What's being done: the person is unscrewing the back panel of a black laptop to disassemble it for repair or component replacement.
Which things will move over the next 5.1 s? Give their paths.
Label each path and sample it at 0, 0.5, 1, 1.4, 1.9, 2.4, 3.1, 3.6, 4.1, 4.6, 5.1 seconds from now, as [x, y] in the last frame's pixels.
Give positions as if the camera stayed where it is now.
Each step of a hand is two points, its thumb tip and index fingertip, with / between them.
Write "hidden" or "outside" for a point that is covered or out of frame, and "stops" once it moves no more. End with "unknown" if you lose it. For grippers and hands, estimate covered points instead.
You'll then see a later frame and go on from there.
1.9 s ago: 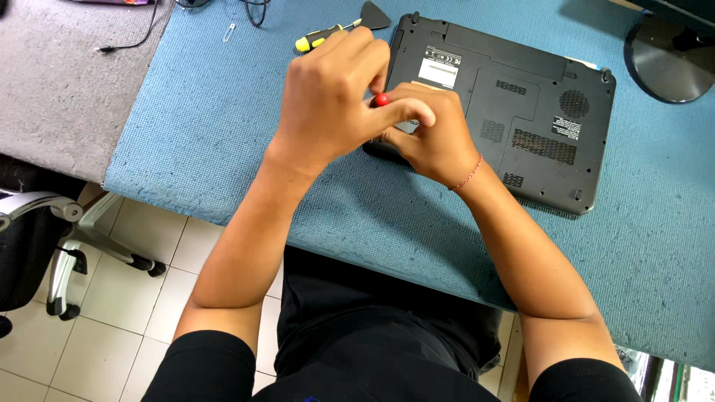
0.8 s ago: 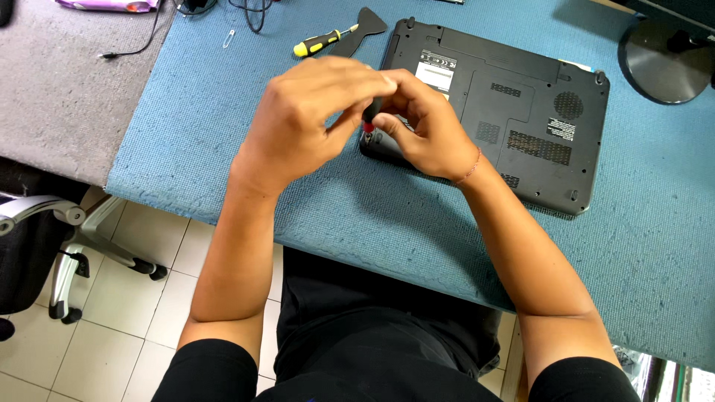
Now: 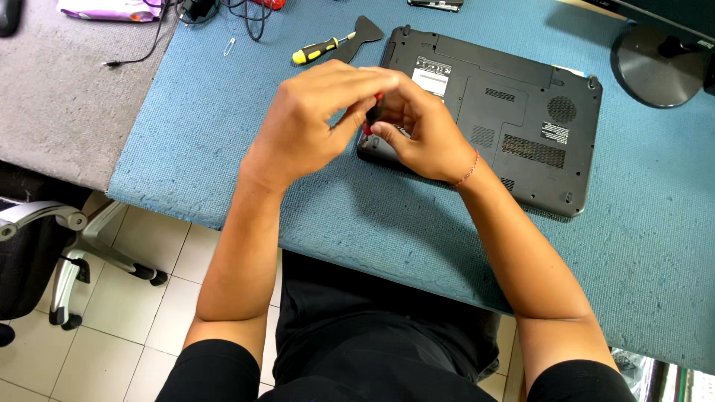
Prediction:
red and black screwdriver: [372, 117] [367, 107] [370, 109] [373, 114] [375, 99] [491, 29] [493, 31] [488, 40] [594, 90] [633, 127] [636, 127]
left hand: [370, 95]/[397, 69] [407, 110]/[354, 86] [394, 95]/[385, 75] [366, 94]/[398, 74] [409, 104]/[382, 68] [385, 88]/[383, 75] [415, 59]/[421, 47] [416, 60]/[423, 48] [471, 89]/[467, 24] [445, 114]/[440, 69] [492, 181]/[503, 160]
right hand: [370, 125]/[368, 91] [361, 131]/[364, 109] [350, 140]/[358, 112] [367, 124]/[362, 93] [370, 125]/[368, 98] [494, 25]/outside [487, 26]/[519, 6] [486, 31]/[518, 18] [596, 78]/[616, 78] [670, 116]/[652, 114] [672, 122]/[658, 118]

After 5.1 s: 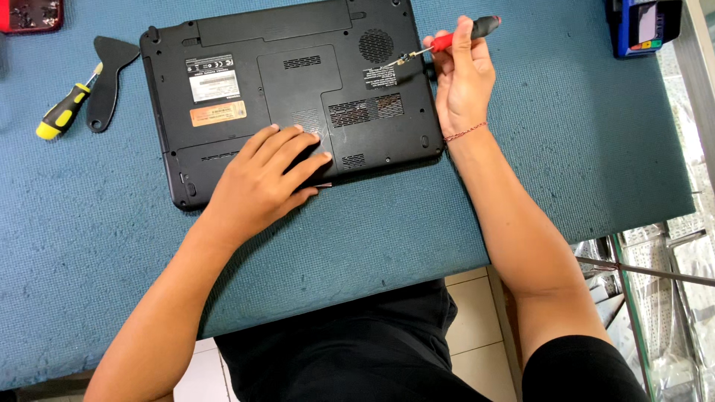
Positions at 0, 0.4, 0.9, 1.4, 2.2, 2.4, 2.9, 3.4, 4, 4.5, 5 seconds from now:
black Toshiba laptop: [293, 98] [293, 98] [298, 90] [284, 19] outside outside outside [280, 26] [289, 85] [289, 102] [289, 102]
red and black screwdriver: [442, 42] [443, 61] [451, 40] outside outside outside outside outside outside [440, 80] [390, 97]
pink paper slip: [323, 185] [323, 185] [323, 185] [323, 185] outside outside outside outside outside stops
left hand: [321, 183]/[320, 156] [230, 217]/[228, 123] [198, 199]/[211, 148] [120, 60]/[91, 68] outside outside outside unknown
right hand: [467, 25]/[458, 23] [463, 32]/[445, 42] [472, 17]/[452, 27] outside outside outside outside outside outside [439, 79]/[424, 90] [387, 95]/[377, 102]

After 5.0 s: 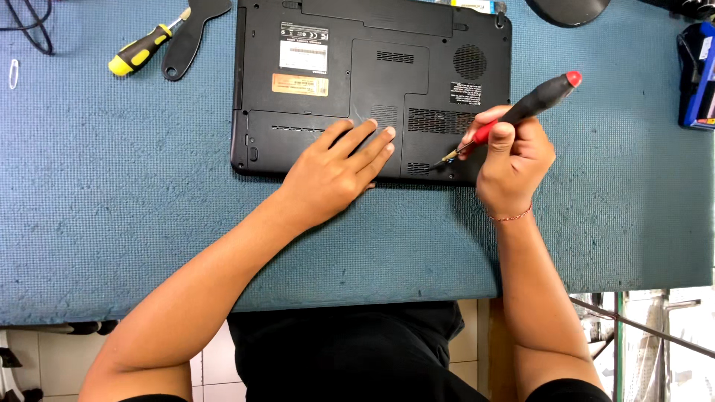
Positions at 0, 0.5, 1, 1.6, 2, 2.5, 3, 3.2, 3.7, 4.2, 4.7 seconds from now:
red and black screwdriver: [499, 124] [508, 152] [488, 178] [499, 170] [513, 160] [507, 178] [528, 163] [529, 174] [527, 172] [513, 182] [535, 167]
left hand: [373, 173]/[389, 148] [387, 190]/[394, 152] [469, 166]/[487, 137] [506, 158]/[528, 169] [592, 185]/[519, 151] [542, 162]/[577, 167] [582, 166]/[544, 157] [553, 176]/[602, 157] [565, 173]/[539, 173] [535, 172]/[585, 181] [575, 185]/[606, 154]
right hand: [503, 123]/[477, 122] [500, 155]/[491, 145] [471, 187]/[476, 175] [481, 175]/[474, 173] [483, 170]/[494, 168] [496, 176]/[500, 160] [489, 172]/[504, 169] [494, 175]/[501, 168] [479, 182]/[517, 164] [504, 179]/[512, 164] [502, 181]/[540, 145]

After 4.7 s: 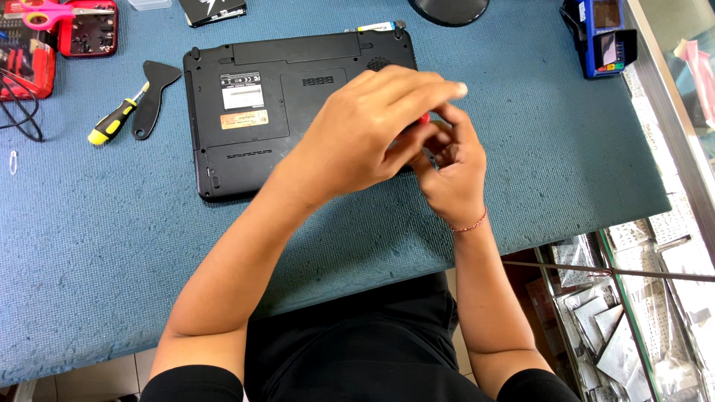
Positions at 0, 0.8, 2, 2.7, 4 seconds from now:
red and black screwdriver: [418, 125] [396, 132] [421, 130] [412, 137] [465, 117]
left hand: [434, 125]/[440, 94] [407, 134]/[419, 109] [374, 122]/[382, 114] [412, 136]/[428, 127] [378, 121]/[391, 107]
right hand: [412, 149]/[427, 112] [395, 147]/[403, 121] [417, 131]/[429, 105] [396, 157]/[404, 150] [451, 123]/[473, 94]

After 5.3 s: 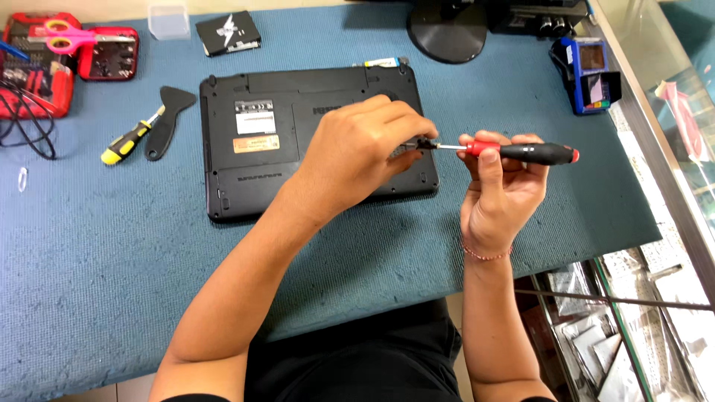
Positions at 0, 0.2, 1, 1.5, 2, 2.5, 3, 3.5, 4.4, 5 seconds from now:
red and black screwdriver: [487, 150] [494, 151] [478, 158] [475, 157] [465, 166] [464, 170] [470, 172] [469, 166] [468, 154] [476, 158]
left hand: [413, 152]/[425, 135] [412, 163]/[425, 134] [418, 201]/[430, 152] [417, 201]/[429, 153] [414, 204]/[428, 155] [415, 203]/[428, 154] [416, 202]/[427, 155] [443, 186]/[467, 148] [494, 146]/[475, 142] [500, 163]/[496, 155]
right hand: [490, 150]/[515, 142] [499, 149]/[523, 140] [469, 157]/[491, 139] [466, 159]/[489, 140] [448, 167]/[483, 152] [438, 167]/[466, 172] [445, 166]/[459, 170] [444, 169]/[459, 170] [452, 172]/[460, 170] [448, 178]/[465, 164]

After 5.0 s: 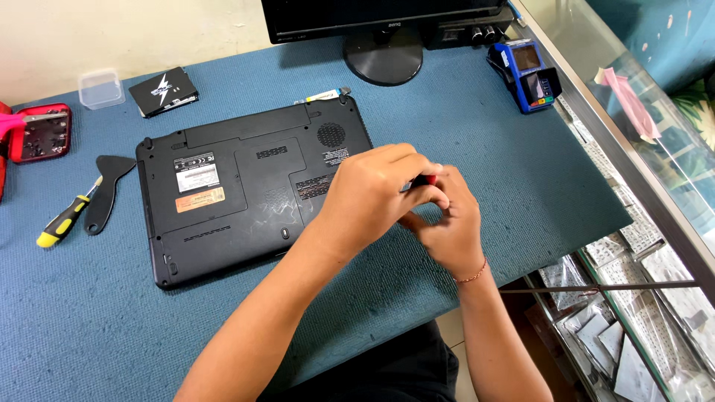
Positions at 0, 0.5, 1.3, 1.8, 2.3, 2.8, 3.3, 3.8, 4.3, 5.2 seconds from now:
red and black screwdriver: [418, 183] [421, 183] [421, 192] [424, 189] [415, 183] [416, 183] [408, 177] [439, 184] [486, 170] [463, 179]
left hand: [439, 187]/[432, 181] [418, 177]/[445, 160] [413, 185]/[442, 170] [447, 200]/[446, 150] [438, 177]/[418, 174] [429, 183]/[429, 174] [422, 177]/[433, 162] [406, 164]/[410, 147] [387, 192]/[389, 187] [388, 180]/[396, 157]
right hand: [399, 206]/[411, 190] [410, 192]/[416, 174] [405, 198]/[418, 177] [420, 199]/[421, 195] [398, 203]/[414, 197] [396, 207]/[405, 191] [394, 204]/[403, 189] [425, 193]/[438, 162] [487, 174]/[511, 147] [458, 182]/[489, 157]

